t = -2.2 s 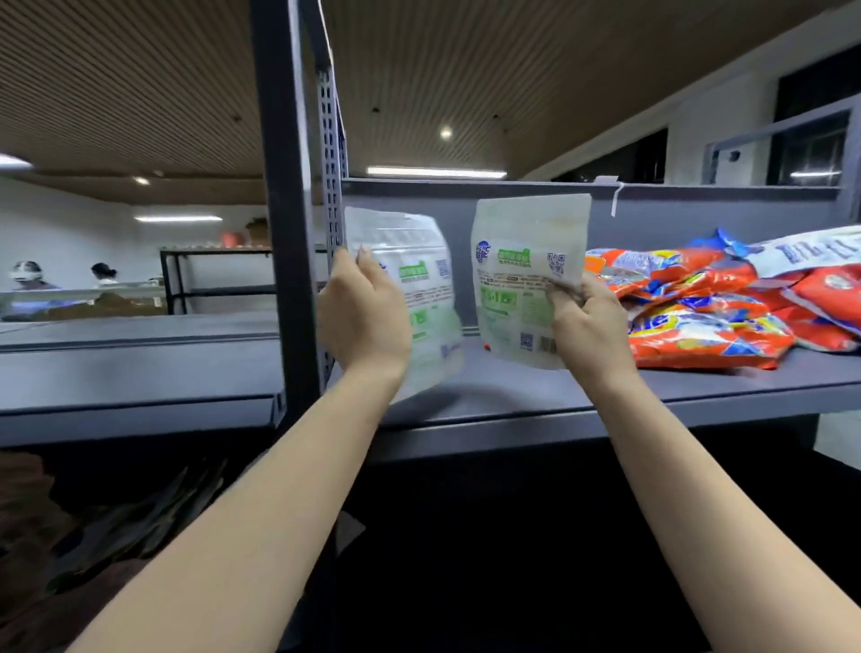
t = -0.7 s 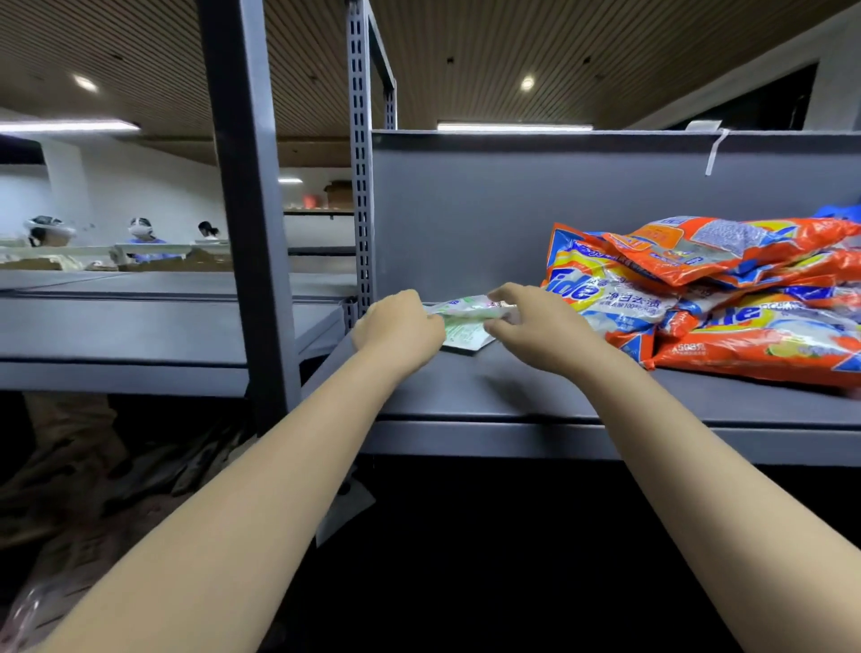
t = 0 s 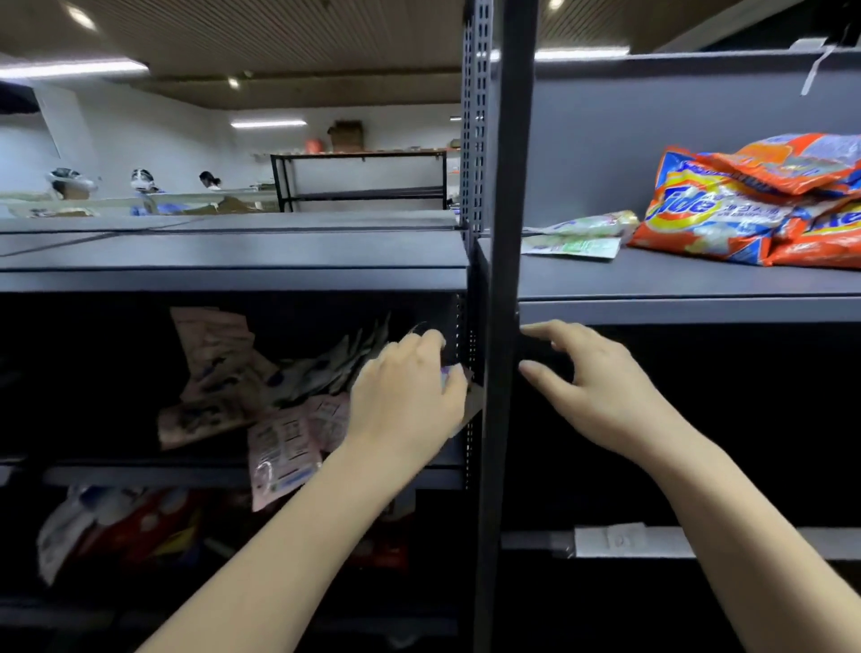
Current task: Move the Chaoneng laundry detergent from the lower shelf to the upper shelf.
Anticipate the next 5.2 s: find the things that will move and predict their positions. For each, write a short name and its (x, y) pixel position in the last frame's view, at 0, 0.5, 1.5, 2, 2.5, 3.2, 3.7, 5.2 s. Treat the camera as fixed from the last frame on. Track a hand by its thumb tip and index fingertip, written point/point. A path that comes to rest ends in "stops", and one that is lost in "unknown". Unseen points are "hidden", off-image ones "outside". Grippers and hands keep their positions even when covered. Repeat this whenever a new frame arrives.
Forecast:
white and green Chaoneng detergent pouch: hidden (396, 382) (423, 385) (408, 357) (410, 357) (381, 369) (345, 386) (557, 249)
white and green Chaoneng detergent pouch: hidden (461, 404) (461, 404) (432, 380) (443, 380) (427, 359) (455, 368) (727, 186)
left hand: (457, 355)/(447, 341) (349, 419)/(342, 410) (415, 408)/(421, 376) (389, 360)/(391, 373) (389, 367)/(389, 387) (356, 365)/(361, 377) (304, 374)/(312, 403) (593, 235)/(536, 224)
right hand: (520, 362)/(516, 326) (418, 444)/(422, 416) (442, 421)/(469, 431) (452, 386)/(444, 389) (442, 388)/(441, 390) (435, 369)/(427, 367) (477, 372)/(474, 379) (801, 156)/(776, 157)

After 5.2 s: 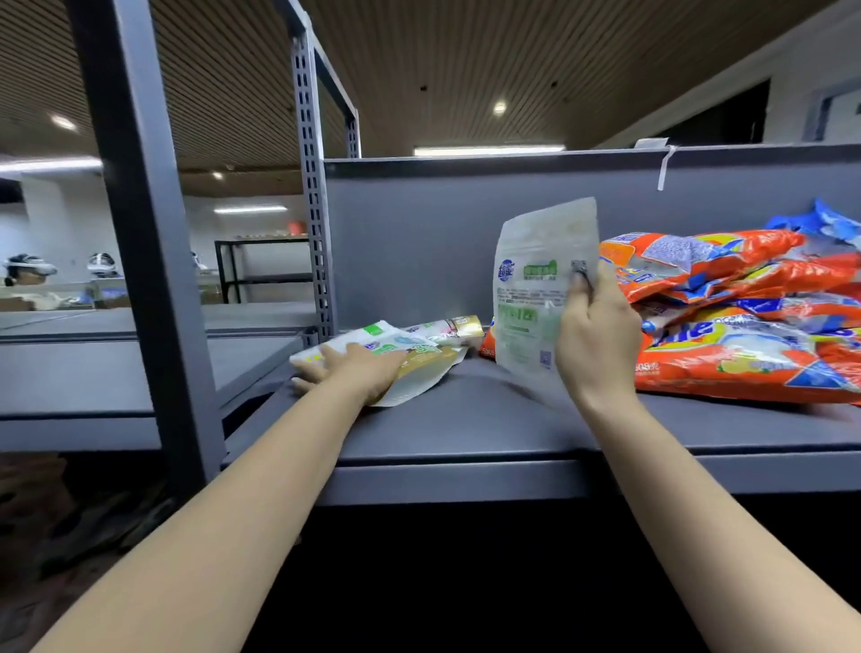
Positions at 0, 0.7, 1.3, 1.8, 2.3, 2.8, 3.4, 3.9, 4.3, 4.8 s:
white and green Chaoneng detergent pouch: (542, 296) (421, 330) (427, 325) stops
white and green Chaoneng detergent pouch: hidden hidden hidden hidden (172, 489) (172, 489) (172, 489) (184, 483) (155, 485) (109, 506)
white and green Chaoneng detergent pouch: hidden hidden hidden hidden (200, 504) (200, 504) (200, 504) (200, 504) (181, 497) (170, 506)
left hand: (402, 352)/(346, 337) (389, 364)/(357, 342) (369, 377)/(358, 367) (165, 530)/(190, 516) outside (19, 603)/(3, 615) (122, 521)/(144, 507) (164, 519)/(175, 492) (130, 468)/(139, 480) (73, 473)/(89, 488)
right hand: (585, 270)/(569, 268) (454, 339)/(442, 318) (449, 388)/(447, 360) (264, 539)/(277, 505) (31, 652)/(72, 609) (147, 609)/(182, 579) (178, 560)/(228, 529) (195, 526)/(234, 525) (203, 472)/(205, 486) (203, 473)/(190, 485)

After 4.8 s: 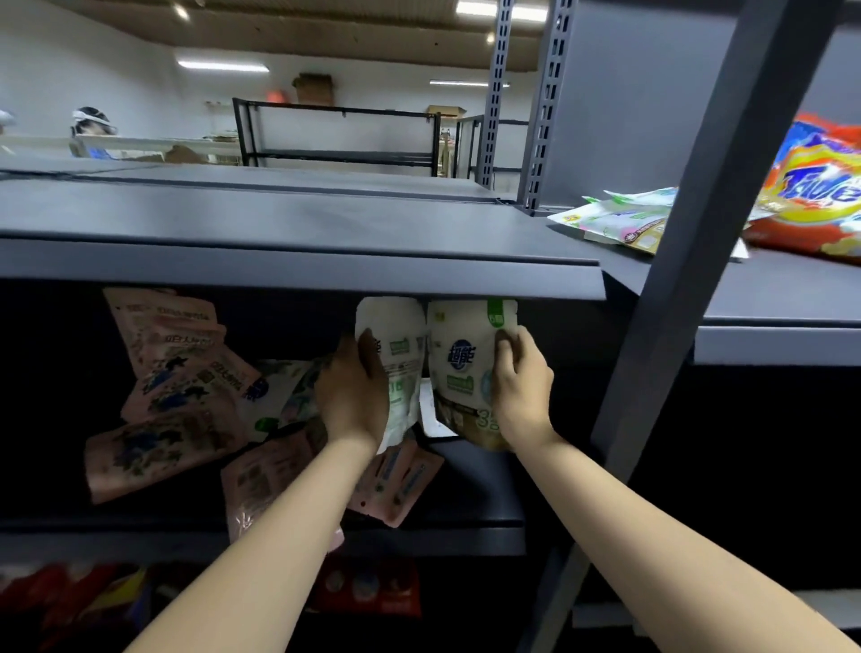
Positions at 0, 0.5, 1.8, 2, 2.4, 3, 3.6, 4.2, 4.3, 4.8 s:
white and green Chaoneng detergent pouch: (393, 368) (414, 434) (785, 106) (735, 87) (648, 205) (651, 211) (644, 199) stops
white and green Chaoneng detergent pouch: (470, 370) (524, 434) outside outside outside (691, 178) (715, 185) (723, 183) stops
left hand: (363, 332)/(362, 349) (378, 405)/(372, 453) outside/(837, 40) (844, 9)/(779, 52) (763, 211)/(707, 214) (692, 204)/(644, 183) (746, 191)/(712, 191) outside/(837, 287) (843, 338)/(792, 329) (475, 483)/(458, 468)
right hand: (507, 339)/(493, 350) (577, 398)/(566, 426) outside outside outside (765, 166)/(730, 155) (802, 196)/(782, 173) outside outside/(855, 293) (657, 503)/(642, 492)

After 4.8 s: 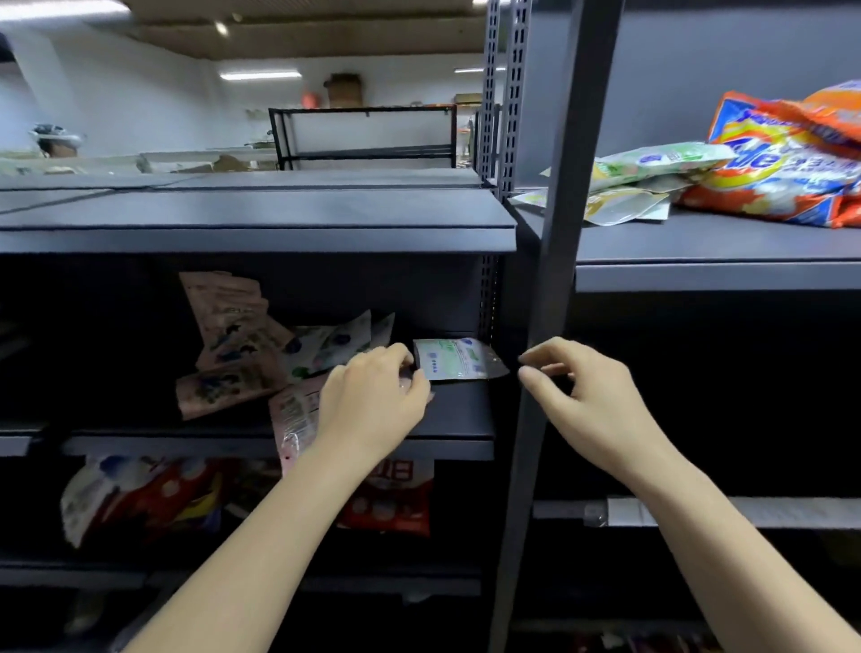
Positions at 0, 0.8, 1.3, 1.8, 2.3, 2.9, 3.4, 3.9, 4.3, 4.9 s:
white and green Chaoneng detergent pouch: (381, 331) (381, 331) (381, 331) (383, 314) (394, 336) (379, 334) (412, 326) (629, 190) (645, 154) (635, 63)
white and green Chaoneng detergent pouch: (457, 359) (457, 359) (457, 359) (444, 343) (443, 333) (432, 326) (617, 279) outside (747, 140) (689, 167)
left hand: (416, 366)/(411, 363) (366, 370)/(376, 357) (373, 359)/(376, 343) (368, 312)/(367, 321) (379, 335)/(383, 340) (353, 340)/(349, 375) (380, 334)/(393, 348) (675, 178)/(648, 203) (713, 139)/(680, 184) (653, 81)/(651, 73)
right hand: (523, 371)/(518, 367) (463, 390)/(471, 384) (466, 368)/(494, 391) (471, 355)/(469, 358) (460, 344)/(455, 341) (478, 326)/(475, 326) (699, 263)/(693, 269) outside (708, 169)/(727, 128) (687, 207)/(673, 178)

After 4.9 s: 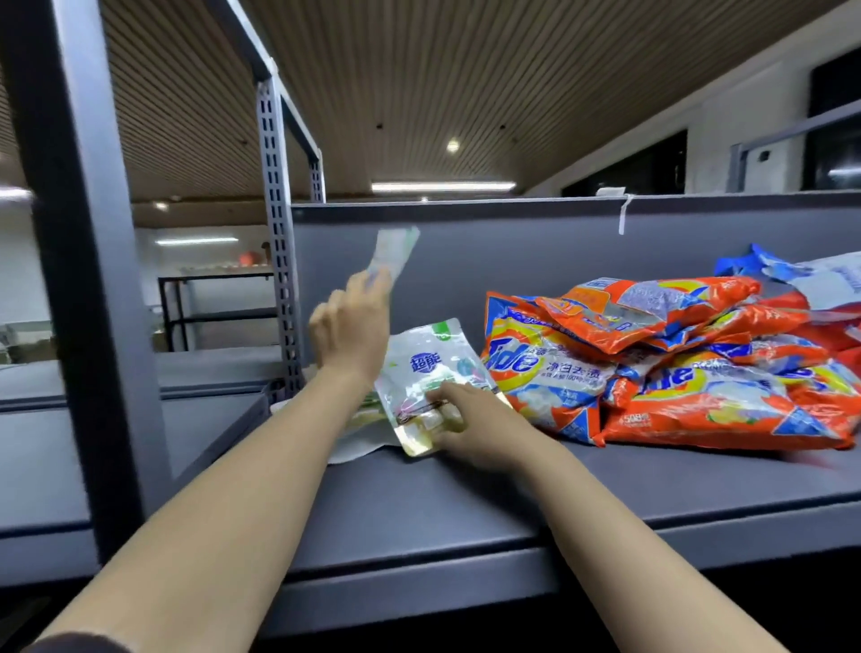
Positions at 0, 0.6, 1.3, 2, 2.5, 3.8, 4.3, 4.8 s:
white and green Chaoneng detergent pouch: (386, 269) (410, 342) (388, 347) stops
white and green Chaoneng detergent pouch: (55, 635) (55, 635) (55, 635) (55, 635) (55, 635) (55, 635) (56, 640) (89, 583)
left hand: (379, 295)/(378, 287) (394, 350)/(384, 339) (378, 448)/(378, 455) outside outside outside outside outside
right hand: (435, 429)/(425, 390) (436, 427)/(431, 388) (450, 466)/(451, 422) outside outside outside (71, 651)/(91, 644) (99, 543)/(123, 525)

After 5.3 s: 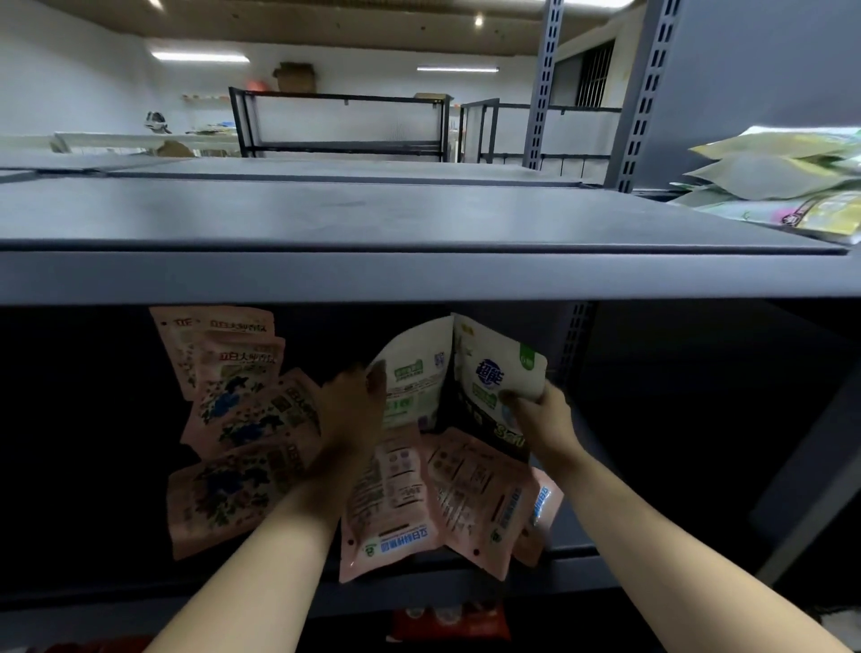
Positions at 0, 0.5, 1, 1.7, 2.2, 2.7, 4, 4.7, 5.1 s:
white and green Chaoneng detergent pouch: (412, 377) (422, 350) (495, 418) outside outside outside outside stops
white and green Chaoneng detergent pouch: (494, 381) (522, 368) (597, 419) outside outside (833, 112) (771, 127) stops
left hand: (381, 357)/(364, 381) (395, 349)/(384, 378) (471, 423)/(469, 439) outside outside outside outside outside (857, 523)/(763, 475)
right hand: (501, 393)/(506, 381) (538, 396)/(533, 388) (646, 454)/(638, 446) outside outside outside outside outside outside

